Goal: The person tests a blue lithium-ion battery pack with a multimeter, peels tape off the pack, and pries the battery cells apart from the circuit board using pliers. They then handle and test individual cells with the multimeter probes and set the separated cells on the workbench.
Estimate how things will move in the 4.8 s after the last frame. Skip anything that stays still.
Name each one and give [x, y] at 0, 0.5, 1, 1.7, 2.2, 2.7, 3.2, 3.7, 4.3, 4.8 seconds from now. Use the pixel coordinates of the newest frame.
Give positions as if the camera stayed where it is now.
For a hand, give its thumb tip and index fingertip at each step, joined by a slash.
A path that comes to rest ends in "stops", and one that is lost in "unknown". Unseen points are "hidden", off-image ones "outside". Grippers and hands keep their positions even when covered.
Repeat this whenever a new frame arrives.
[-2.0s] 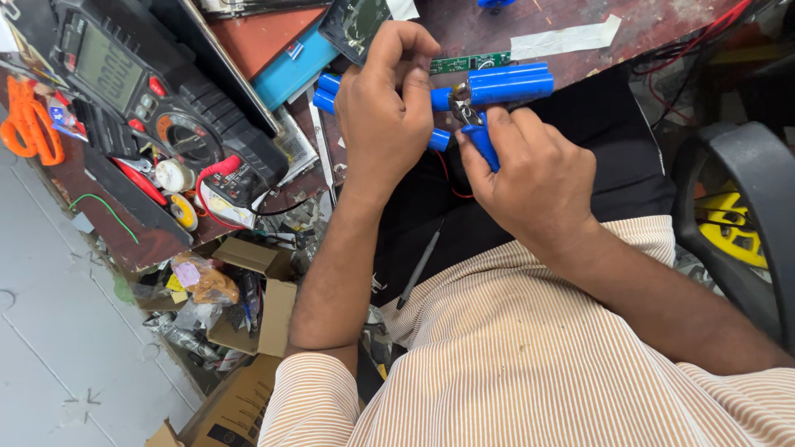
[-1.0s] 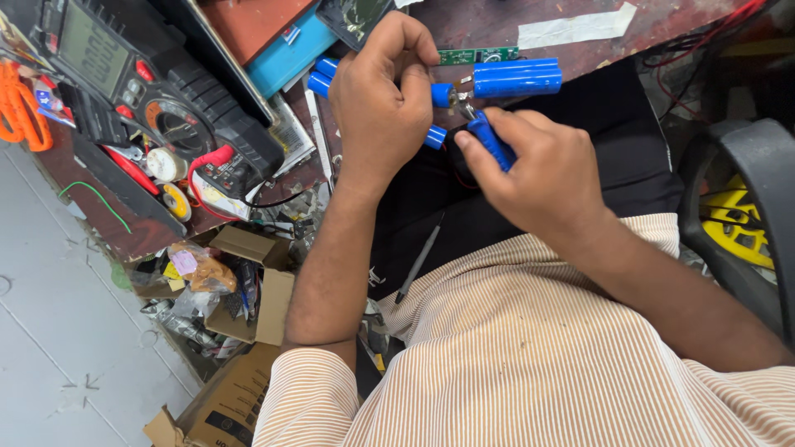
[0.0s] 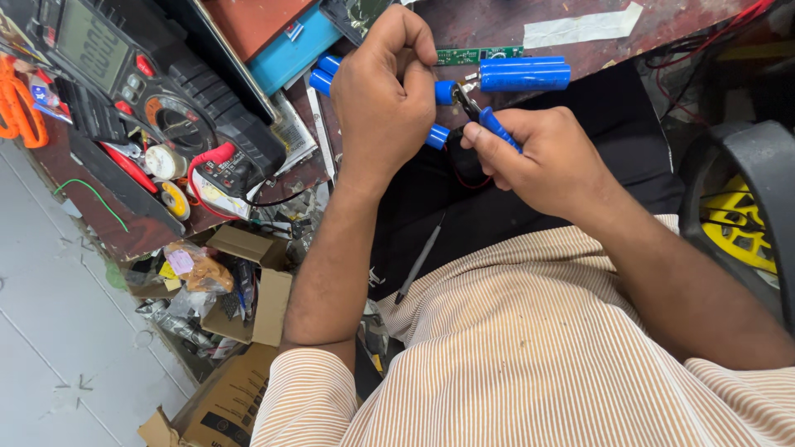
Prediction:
blue-handled cutting pliers: [486, 122] [482, 124] [483, 126] [488, 148] [524, 118] [563, 95] [588, 86] [583, 93] [608, 59] [616, 56]
blue battery pair with green tape: [524, 73] [525, 76] [525, 80] [522, 78] [506, 76] [532, 53] [538, 51] [538, 51] [550, 46] [554, 41]
blue battery pair: [325, 76] [325, 76] [324, 76] [324, 80] [326, 80] [327, 77] [332, 78] [334, 77] [355, 75] [355, 75]
blue battery cell with green tape: [441, 92] [443, 89] [443, 88] [443, 80] [448, 82] [449, 81] [444, 53] [452, 47] [449, 55] [449, 55]
blue battery cell: [436, 137] [439, 132] [440, 132] [445, 122] [447, 125] [448, 123] [438, 98] hidden hidden hidden
left hand: [414, 57]/[423, 57] [412, 56]/[421, 55] [412, 56]/[420, 55] [414, 50]/[422, 43] [418, 51]/[427, 45] [420, 55]/[428, 47] [464, 66]/[454, 31] [457, 82]/[463, 64] [508, 107]/[491, 107] [530, 107]/[507, 92]
right hand: [470, 132]/[475, 147] [467, 130]/[478, 135] [467, 136]/[484, 139] [497, 127]/[456, 159] [534, 103]/[533, 81] [576, 79]/[562, 73] [598, 79]/[576, 68] [591, 82]/[566, 70] [581, 58]/[606, 43] [575, 56]/[611, 35]

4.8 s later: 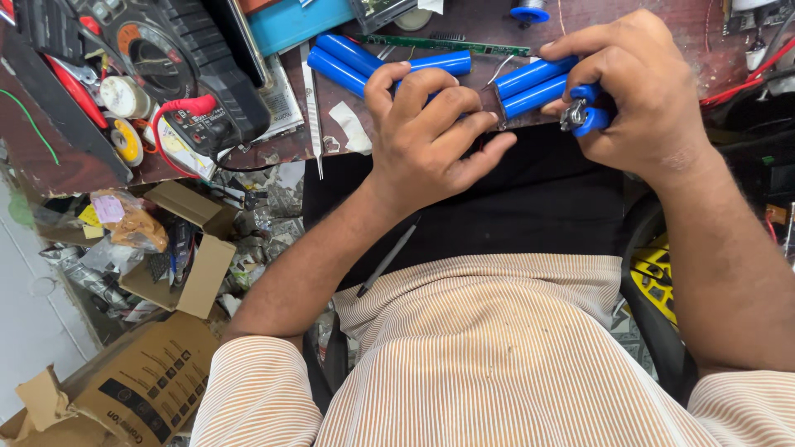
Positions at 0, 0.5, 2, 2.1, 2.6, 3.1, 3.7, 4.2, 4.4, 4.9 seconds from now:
blue-handled cutting pliers: [585, 113] [586, 112] [534, 161] [476, 149] [471, 167] [476, 166] [459, 156] [461, 140] [460, 160] [471, 155]
blue battery pair: [344, 65] [344, 65] [383, 93] [383, 93] [381, 96] [381, 97] [364, 93] [371, 82] [378, 80] [371, 86]
blue battery cell with green tape: [441, 65] [441, 65] [441, 65] [441, 65] [435, 82] [435, 82] [433, 89] [438, 107] [435, 117] [443, 110]
blue battery cell: hidden [428, 99] [450, 104] [450, 104] [443, 109] [438, 113] [430, 124] [424, 127] [418, 130] [428, 131]
left hand: [504, 140]/[486, 121] [498, 125]/[492, 119] [408, 111]/[390, 77] [406, 112]/[388, 80] [391, 106]/[378, 87] [392, 108]/[376, 88] [386, 120]/[370, 93] [428, 154]/[435, 156] [429, 136]/[446, 141] [446, 163]/[442, 163]
right hand: [551, 104]/[586, 94] [554, 102]/[584, 93] [495, 130]/[530, 120] [469, 129]/[487, 121] [444, 117]/[473, 134] [446, 121]/[473, 136] [445, 138]/[454, 125] [439, 148]/[454, 115] [446, 171]/[453, 137] [465, 158]/[475, 127]

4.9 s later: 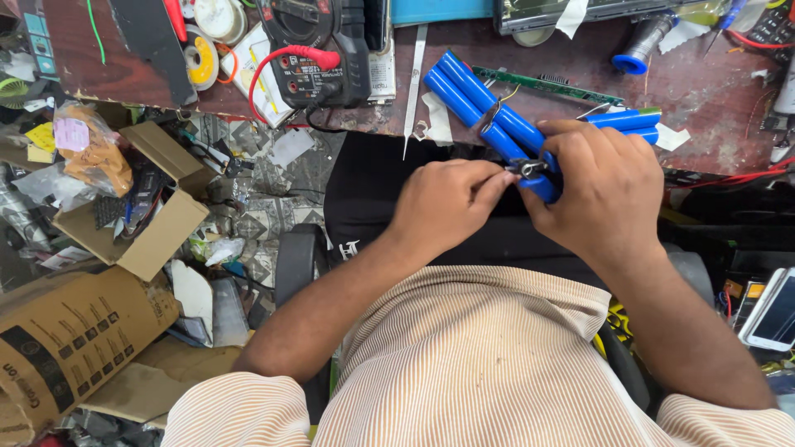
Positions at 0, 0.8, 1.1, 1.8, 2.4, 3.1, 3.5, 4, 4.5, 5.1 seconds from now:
blue-handled cutting pliers: [538, 175] [621, 183] [589, 178] [533, 115] hidden hidden hidden hidden [502, 126] hidden
blue battery pair: [460, 89] [461, 91] [462, 99] [462, 105] [448, 106] stops
blue battery cell with green tape: [520, 129] [500, 144] [511, 148] [515, 150] [497, 149] [504, 157] [502, 156] [506, 156] stops
blue battery cell: [503, 144] [482, 153] [491, 157] [494, 158] [477, 157] [482, 157] [481, 156] [484, 165] [488, 156] [489, 156]
left hand: [505, 177]/[496, 177] [517, 165]/[518, 167] [529, 165]/[528, 171] [528, 166]/[524, 187] [514, 163]/[513, 179] [517, 165]/[511, 186] [515, 166]/[510, 188] [517, 170]/[506, 192] stops
right hand: [526, 177]/[554, 151] [627, 181]/[586, 140] [579, 207]/[562, 144] [524, 133]/[545, 107] [542, 121]/[559, 115] [554, 117]/[560, 108] [553, 118]/[553, 113] [543, 129]/[544, 125] [566, 132]/[564, 126] [562, 132]/[571, 124]

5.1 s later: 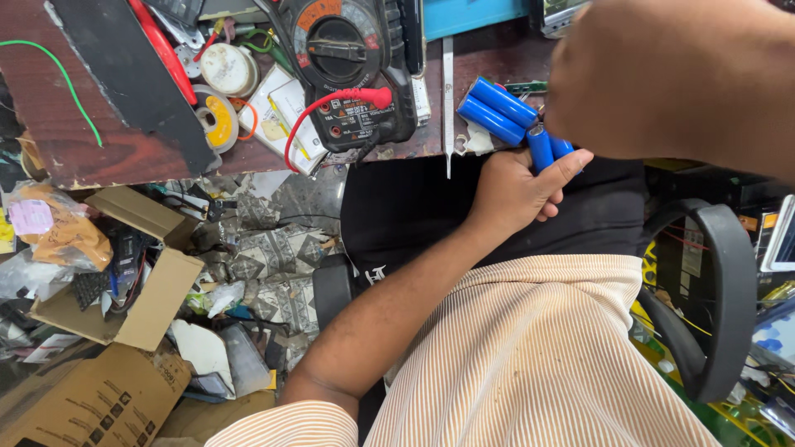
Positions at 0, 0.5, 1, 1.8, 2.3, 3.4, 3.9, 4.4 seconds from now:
right hand: [621, 112]/[633, 103] [633, 122]/[642, 118] [634, 116]/[647, 113] [638, 124]/[646, 109] [586, 133]/[593, 111] [600, 143]/[603, 116] [617, 143]/[565, 106] [590, 145]/[605, 133]

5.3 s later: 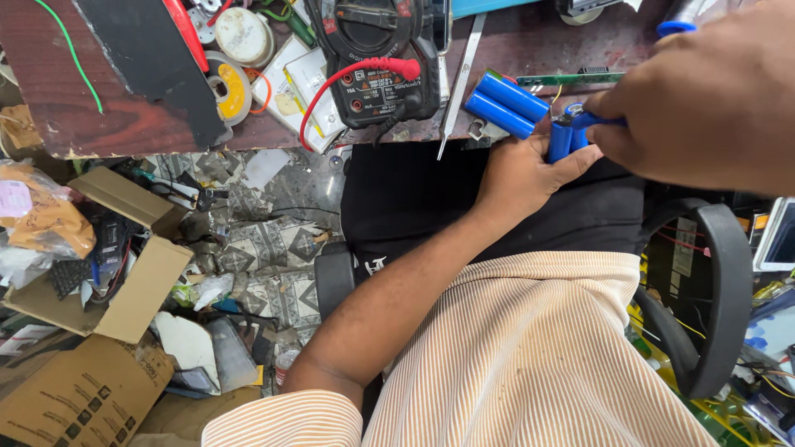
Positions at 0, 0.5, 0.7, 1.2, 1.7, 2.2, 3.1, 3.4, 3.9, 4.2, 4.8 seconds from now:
blue-handled cutting pliers: [594, 119] [577, 100] [587, 118] [687, 64] [793, 174] [696, 230] outside outside [762, 82] [762, 57] [762, 57]
blue battery cell with green tape: [579, 134] [574, 140] [578, 137] [576, 139] [602, 176] [621, 179] outside outside outside stops
blue battery cell: [560, 142] [558, 143] [559, 143] [556, 148] [570, 186] [588, 187] outside outside [561, 191] [516, 218] [481, 216]
left hand: [593, 156]/[575, 156] [590, 156]/[574, 151] [596, 155]/[575, 160] [597, 164]/[565, 187] [603, 188]/[614, 205] [623, 193]/[623, 207] [789, 42]/[736, 32] outside/[778, 2] [585, 201]/[563, 189] [526, 236]/[517, 199] [471, 226]/[475, 212]
right hand: [599, 130]/[611, 110] [645, 129]/[572, 97] [614, 135]/[608, 94] [684, 94]/[683, 15] [722, 176]/[769, 150] [650, 218]/[706, 195] [784, 141]/outside [793, 138]/outside [734, 109]/[753, 83] [756, 93]/[781, 45] [441, 102]/[443, 88]

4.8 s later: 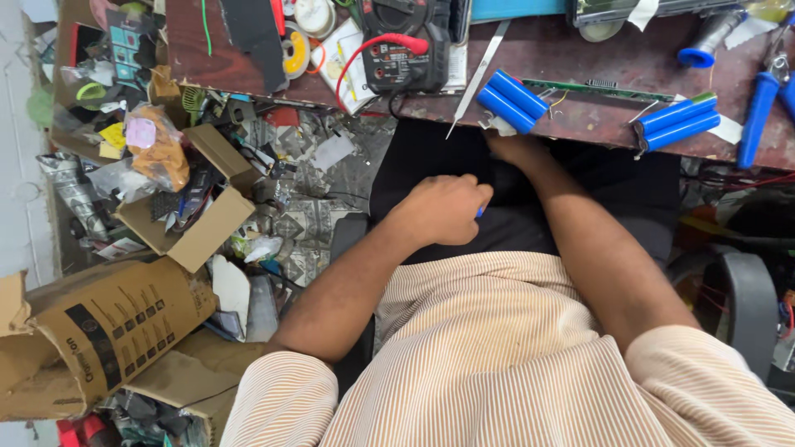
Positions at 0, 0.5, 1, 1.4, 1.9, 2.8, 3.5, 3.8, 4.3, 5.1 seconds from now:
blue battery cell: [479, 212] [507, 188] [465, 251] [332, 287] [586, 250] [539, 195] [587, 209] [581, 207] [597, 252] [621, 299]
red-tipped multimeter probe: hidden hidden [538, 215] [583, 265] outside outside [715, 283] [684, 298] [689, 315] [711, 332]
black-tipped multimeter probe: hidden hidden hidden hidden hidden outside [653, 205] [614, 226] [745, 195] [720, 253]
left hand: [468, 219]/[475, 207] [496, 189]/[501, 182] [480, 261]/[470, 248] [346, 303]/[344, 294] [634, 257]/[606, 253] [545, 200]/[540, 134] [594, 261]/[594, 158] [591, 262]/[579, 153] [594, 307]/[570, 149] [604, 356]/[615, 222]
right hand: [459, 100]/[468, 90] [468, 144]/[481, 130] [514, 203]/[528, 203] [575, 255]/[596, 250] [641, 433]/[668, 435] outside [666, 274]/[670, 258] [628, 294]/[636, 275] [761, 281]/[756, 224] outside/[773, 255]

